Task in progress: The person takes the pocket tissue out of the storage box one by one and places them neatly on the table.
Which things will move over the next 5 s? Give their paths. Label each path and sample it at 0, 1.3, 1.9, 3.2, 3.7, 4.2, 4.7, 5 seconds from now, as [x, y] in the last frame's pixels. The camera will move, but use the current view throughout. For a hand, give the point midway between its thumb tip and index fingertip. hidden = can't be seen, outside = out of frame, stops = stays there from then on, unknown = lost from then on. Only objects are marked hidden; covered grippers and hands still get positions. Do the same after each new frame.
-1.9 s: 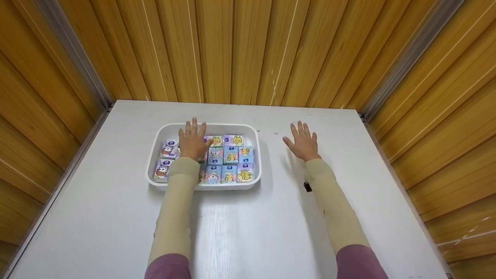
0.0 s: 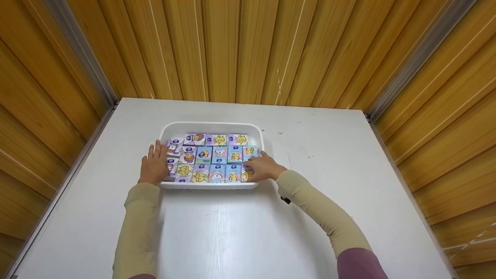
purple tissue pack with yellow cartoon: [248, 174] [247, 168] [273, 139] [275, 151] stops
right hand: [248, 176] [252, 167] [278, 140] [281, 153] [281, 150] [265, 140] [243, 162] [240, 174]

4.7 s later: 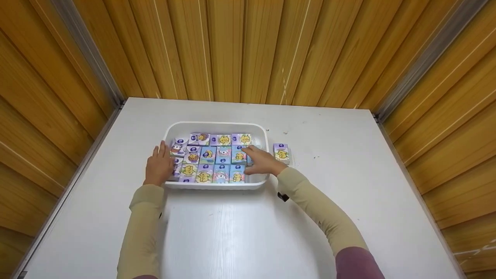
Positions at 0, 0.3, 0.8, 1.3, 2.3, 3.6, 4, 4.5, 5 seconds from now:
blue tissue pack with yellow cartoon: [237, 174] [237, 174] [237, 174] [238, 173] [255, 148] [295, 147] [297, 151] [295, 152] [294, 154]
right hand: [247, 163] [244, 174] [243, 176] [242, 175] [260, 150] [302, 149] [304, 153] stops

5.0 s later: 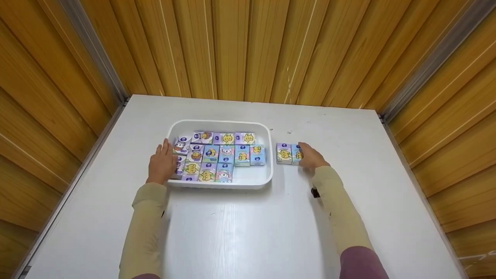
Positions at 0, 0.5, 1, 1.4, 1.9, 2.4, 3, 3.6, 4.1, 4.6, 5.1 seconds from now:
blue tissue pack with pink and white cartoon: [224, 173] [224, 173] [224, 173] [224, 173] [224, 173] [223, 173] [224, 173] [226, 173] [240, 158] [273, 134] [297, 139]
right hand: [304, 156] [292, 142] [266, 144] [246, 159] [232, 173] [231, 176] [231, 175] [232, 178] [248, 159] [281, 137] [304, 142]

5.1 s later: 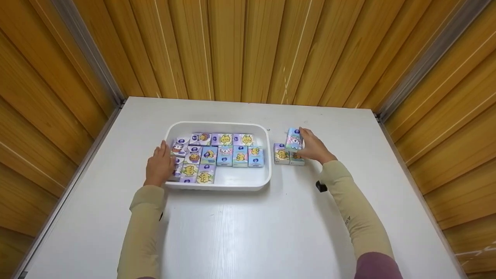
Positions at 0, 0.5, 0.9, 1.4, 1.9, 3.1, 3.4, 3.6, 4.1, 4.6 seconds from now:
blue tissue pack with pink and white cartoon: [295, 139] [309, 145] [313, 151] [310, 154] stops
right hand: [302, 142] [314, 147] [320, 152] [318, 155] [315, 153] [264, 146] [253, 150] [248, 154] [246, 160] [244, 160]

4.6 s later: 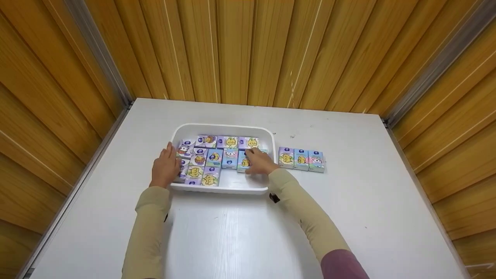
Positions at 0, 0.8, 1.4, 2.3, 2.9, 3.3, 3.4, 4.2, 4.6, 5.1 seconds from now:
blue tissue pack with yellow cartoon: [243, 161] [245, 158] [270, 140] [318, 145] [332, 155] [329, 161] stops
right hand: [249, 163] [254, 158] [278, 141] [326, 148] [339, 156] [337, 160] [336, 161] [330, 156] [311, 147] [287, 147]

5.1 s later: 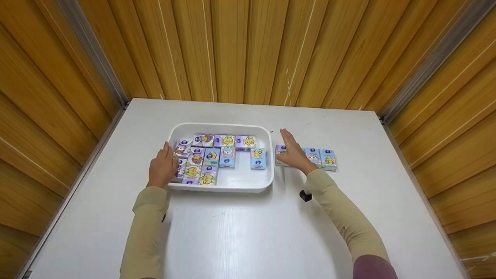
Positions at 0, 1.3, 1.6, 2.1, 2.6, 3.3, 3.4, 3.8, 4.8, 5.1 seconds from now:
purple tissue pack with yellow cartoon: [208, 176] [208, 176] [208, 176] [208, 176] [208, 176] [212, 176] [213, 175] [219, 171] [256, 140] [274, 137]
right hand: [283, 145] [222, 177] [216, 179] [214, 178] [214, 178] [218, 181] [219, 178] [227, 170] [264, 142] [281, 139]

